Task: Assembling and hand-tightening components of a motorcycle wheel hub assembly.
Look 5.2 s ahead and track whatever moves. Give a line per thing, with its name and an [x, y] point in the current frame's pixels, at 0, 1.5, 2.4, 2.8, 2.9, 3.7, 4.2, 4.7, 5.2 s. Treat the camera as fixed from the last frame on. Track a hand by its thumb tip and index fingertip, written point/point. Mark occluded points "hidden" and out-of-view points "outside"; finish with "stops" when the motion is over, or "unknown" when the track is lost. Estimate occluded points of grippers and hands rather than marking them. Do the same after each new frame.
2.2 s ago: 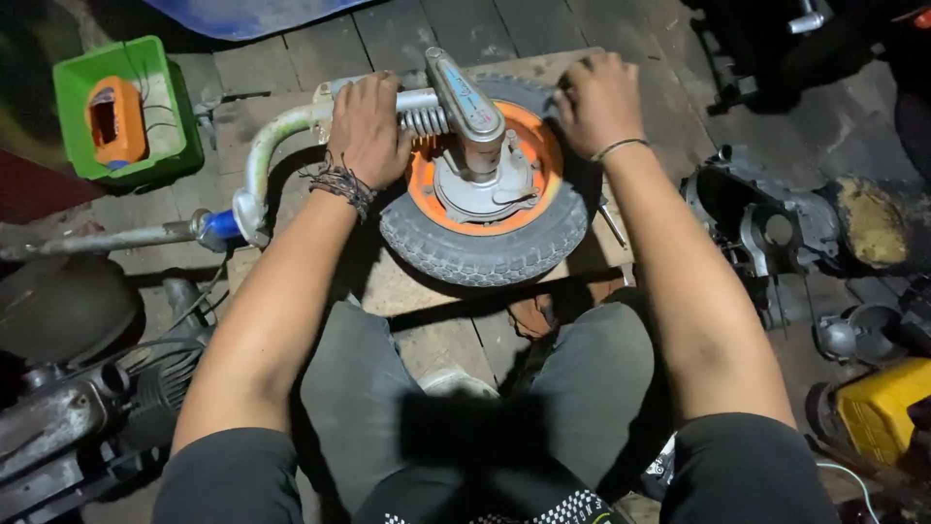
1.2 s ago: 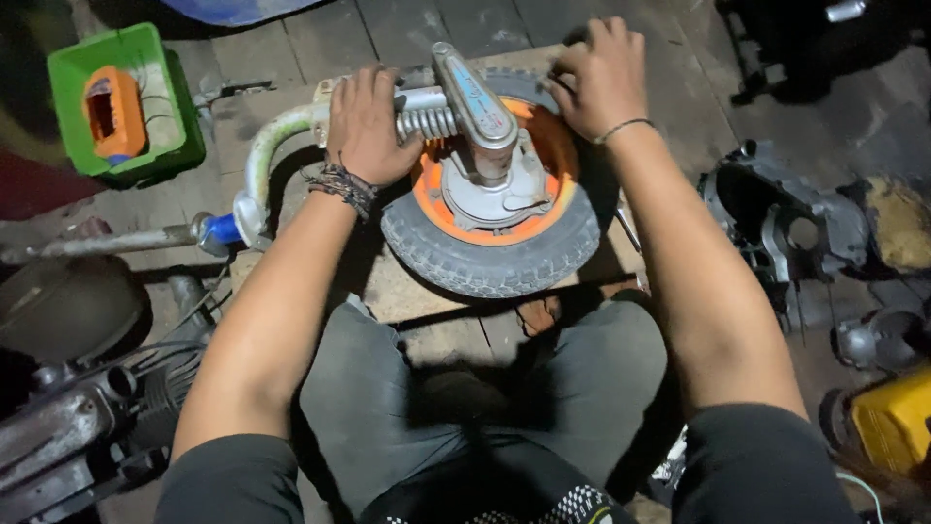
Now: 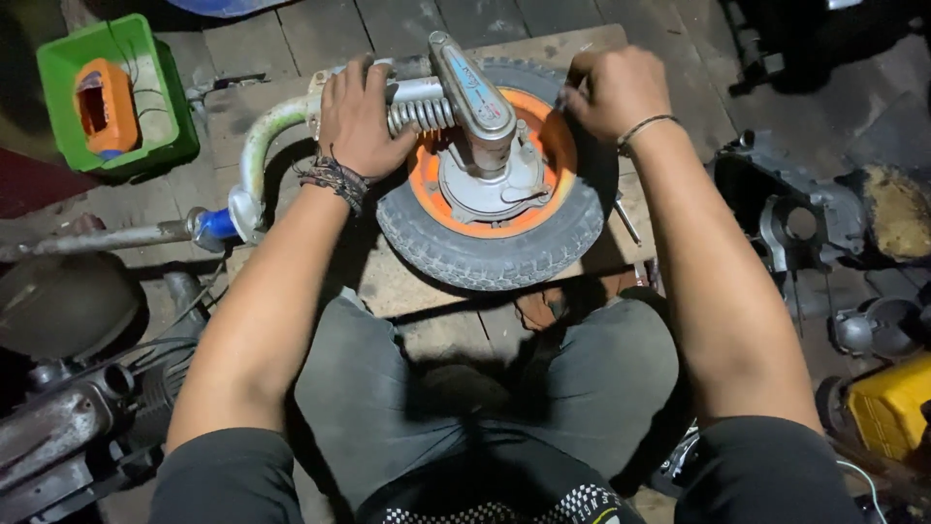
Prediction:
small silver socket wrench: hidden [623, 89] [618, 96] [619, 91] [621, 89] [568, 51] [532, 73] [543, 62] [542, 70]
left hand: [413, 122]/[387, 71] [394, 106]/[375, 68] [394, 108]/[378, 69] [402, 111]/[389, 72] [406, 111]/[393, 72] [438, 130]/[432, 105] [483, 143]/[470, 102] [488, 143]/[478, 104] [484, 144]/[477, 113]
right hand: [566, 88]/[579, 86] [627, 87]/[640, 85] [620, 93]/[636, 92] [618, 90]/[636, 93] [618, 87]/[633, 90] [563, 49]/[568, 63] [531, 72]/[534, 67] [536, 64]/[537, 62] [539, 72]/[538, 70]

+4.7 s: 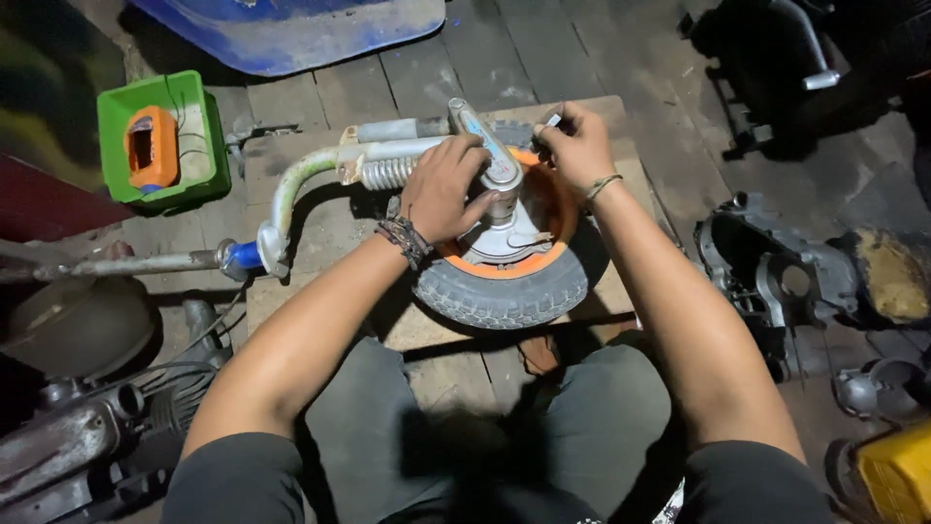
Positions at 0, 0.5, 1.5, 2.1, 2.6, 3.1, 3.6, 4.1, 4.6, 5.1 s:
small silver socket wrench: [545, 127] [545, 133] [546, 132] [556, 141] [539, 155] [558, 138] [538, 144] [550, 130] [544, 142] [540, 158]
right hand: [540, 128]/[541, 126] [542, 135]/[542, 133] [534, 136]/[539, 138] [547, 139]/[553, 144] [527, 159]/[529, 157] [548, 136]/[553, 139] [529, 144]/[533, 145] [542, 126]/[543, 127] [535, 143]/[538, 151] [527, 158]/[526, 146]

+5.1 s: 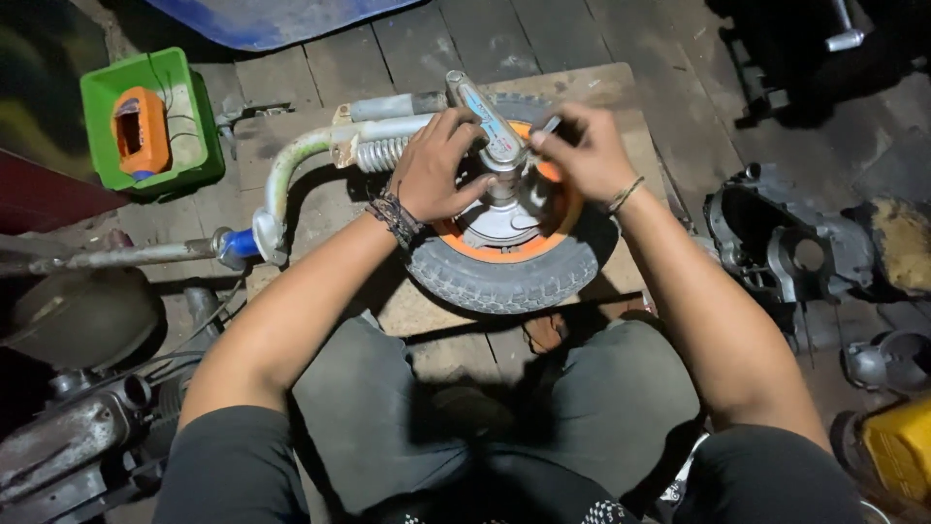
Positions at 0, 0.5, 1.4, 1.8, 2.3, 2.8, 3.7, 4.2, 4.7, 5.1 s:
small silver socket wrench: [545, 131] [563, 107] [541, 129] [541, 120] [570, 107] [560, 119] [540, 155] [557, 129] [535, 157] [534, 153]
right hand: [531, 131]/[530, 118] [559, 108]/[556, 98] [529, 133]/[531, 136] [529, 121]/[528, 113] [558, 108]/[560, 103] [554, 118]/[553, 109] [539, 156]/[533, 151] [555, 132]/[554, 127] [542, 153]/[537, 151] [542, 151]/[541, 153]

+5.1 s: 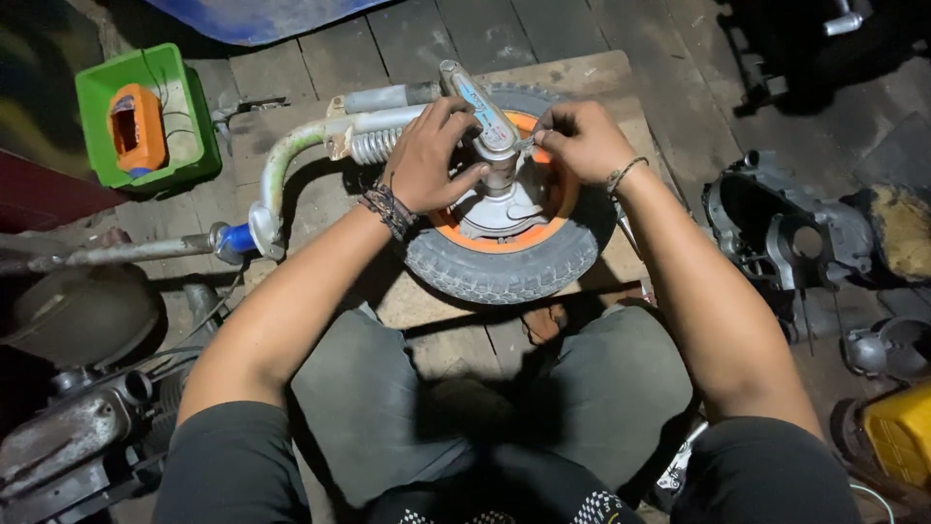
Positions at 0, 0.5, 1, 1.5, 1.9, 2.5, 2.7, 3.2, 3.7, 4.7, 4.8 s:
small silver socket wrench: [529, 141] [540, 140] [556, 122] [528, 147] [542, 131] [530, 137] [551, 122] [532, 130] [537, 117] [523, 125] [540, 126]
right hand: [537, 140]/[536, 142] [541, 146]/[539, 150] [549, 126]/[551, 132] [528, 146]/[529, 149] [548, 127]/[551, 135] [537, 134]/[537, 140] [556, 122]/[560, 130] [531, 123]/[540, 134] [539, 109]/[555, 126] [534, 126]/[539, 136] [543, 119]/[550, 128]

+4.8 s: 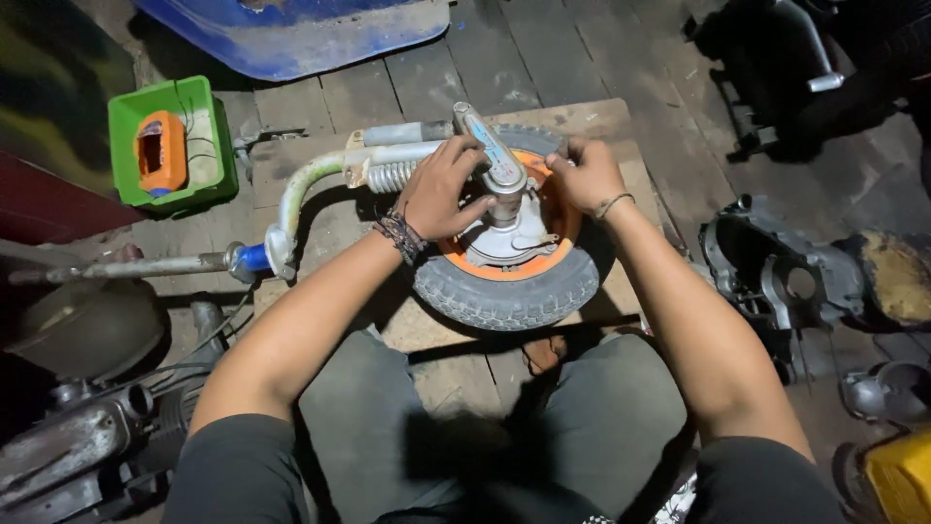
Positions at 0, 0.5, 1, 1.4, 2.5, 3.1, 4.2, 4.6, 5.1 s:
small silver socket wrench: [547, 163] [541, 163] [540, 145] [540, 152] [557, 141] [548, 153] [544, 163] [549, 150] [544, 159]
right hand: [550, 157]/[556, 166] [537, 161]/[547, 171] [534, 142]/[537, 154] [532, 150]/[537, 157] [551, 137]/[551, 141] [546, 154]/[556, 165] [547, 161]/[555, 163] [553, 147]/[559, 156] [545, 156]/[553, 166]

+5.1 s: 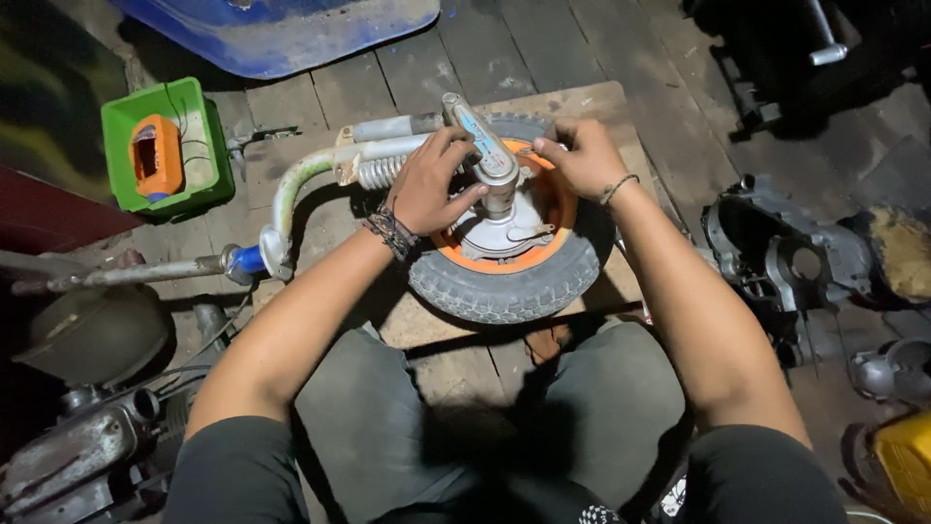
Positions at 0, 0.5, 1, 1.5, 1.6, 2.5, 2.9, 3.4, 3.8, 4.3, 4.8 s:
right hand: [536, 143]/[545, 153] [536, 146]/[546, 156] [538, 146]/[549, 153] [522, 148]/[534, 166] [535, 144]/[547, 157] [537, 137]/[545, 152] [518, 145]/[525, 157] [529, 121]/[535, 137] [531, 147]/[540, 155] [524, 141]/[529, 156] [520, 147]/[528, 164]

